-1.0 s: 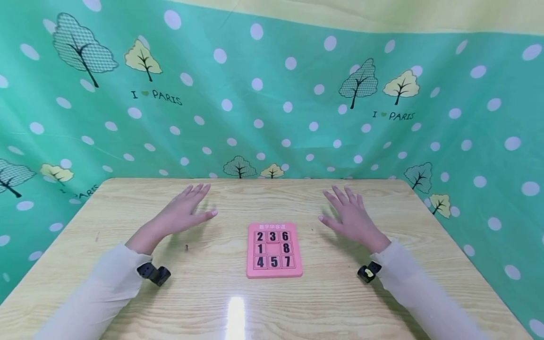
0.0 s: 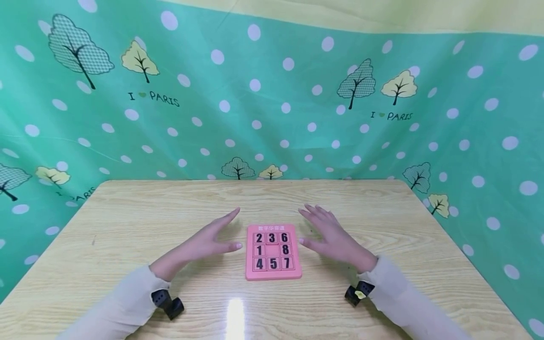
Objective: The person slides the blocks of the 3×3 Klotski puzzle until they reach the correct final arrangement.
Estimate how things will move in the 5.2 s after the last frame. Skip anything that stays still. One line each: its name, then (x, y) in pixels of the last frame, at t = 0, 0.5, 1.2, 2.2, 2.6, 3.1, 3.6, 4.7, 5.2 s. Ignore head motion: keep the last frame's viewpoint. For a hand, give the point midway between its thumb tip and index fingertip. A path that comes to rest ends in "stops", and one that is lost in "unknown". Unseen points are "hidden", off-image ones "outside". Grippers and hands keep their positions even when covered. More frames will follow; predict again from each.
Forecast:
pink tile number 5: (273, 263) (273, 263) (273, 263) (273, 263) (273, 263) (274, 262) (273, 257) (273, 250) (273, 250)
left hand: (236, 226) (245, 237) (250, 245) (249, 249) stops
right hand: (297, 225) (289, 236) (277, 254) (272, 262) (272, 263) (271, 264) (271, 259) (265, 256) (251, 263)

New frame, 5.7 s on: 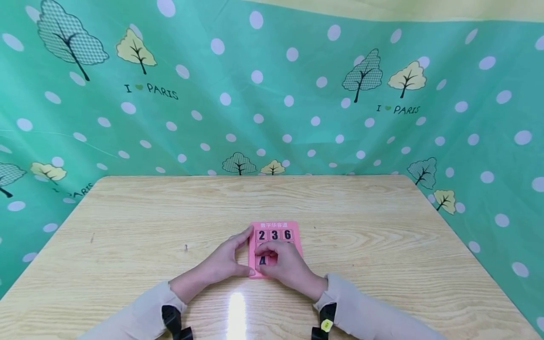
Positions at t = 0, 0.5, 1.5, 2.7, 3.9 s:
pink tile number 4: (263, 262) (263, 262) (277, 261) stops
pink tile number 1: (262, 248) (262, 248) (262, 248) (262, 249) (263, 263)
right hand: (253, 264) (252, 265) (266, 264) (263, 250) (261, 244)

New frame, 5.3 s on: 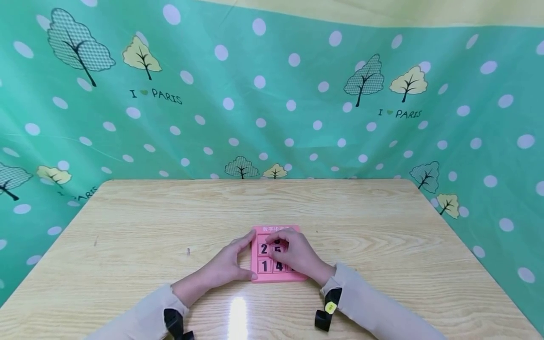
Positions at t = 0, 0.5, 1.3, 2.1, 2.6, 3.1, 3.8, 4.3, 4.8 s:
pink tile number 3: (277, 239) (277, 239) (277, 239) (276, 239) (270, 239) (264, 240) stops
right hand: (264, 249) (264, 252) (279, 238) (277, 239) (272, 239) (266, 239) (281, 239) (291, 239) (291, 238)

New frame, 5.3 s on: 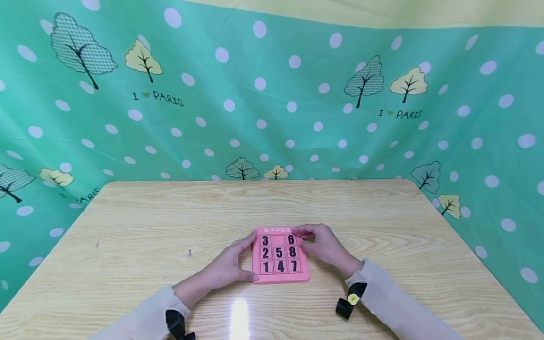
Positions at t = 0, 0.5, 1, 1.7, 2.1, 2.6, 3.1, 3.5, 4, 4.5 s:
pink tile number 6: (291, 240) (291, 240) (291, 239) (284, 240) (278, 240) stops
right hand: (292, 240) (292, 240) (293, 239) (285, 240) (280, 240) (283, 243) (292, 251) stops

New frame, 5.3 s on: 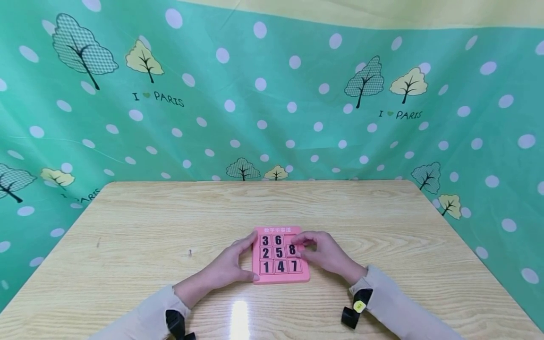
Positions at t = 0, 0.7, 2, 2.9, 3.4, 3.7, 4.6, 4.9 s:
pink tile number 7: (295, 266) (295, 266) (294, 266) (294, 261) (293, 254) (293, 252) hidden hidden
right hand: (292, 250) (290, 243) (292, 261) (290, 263) (290, 256) (290, 254) (278, 265) (273, 268)

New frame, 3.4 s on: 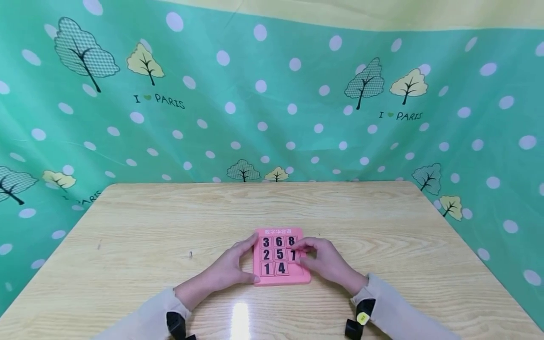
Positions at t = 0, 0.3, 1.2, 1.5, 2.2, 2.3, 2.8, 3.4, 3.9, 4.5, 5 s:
pink tile number 4: (281, 268) (281, 268) (281, 268) (281, 268) (281, 268) (282, 268) (282, 267) (293, 267) (296, 267) (295, 268) hidden
right hand: (291, 258) (291, 256) (278, 267) (274, 269) (271, 271) (271, 271) (272, 271) (283, 270) (286, 270) (272, 270) (261, 271)

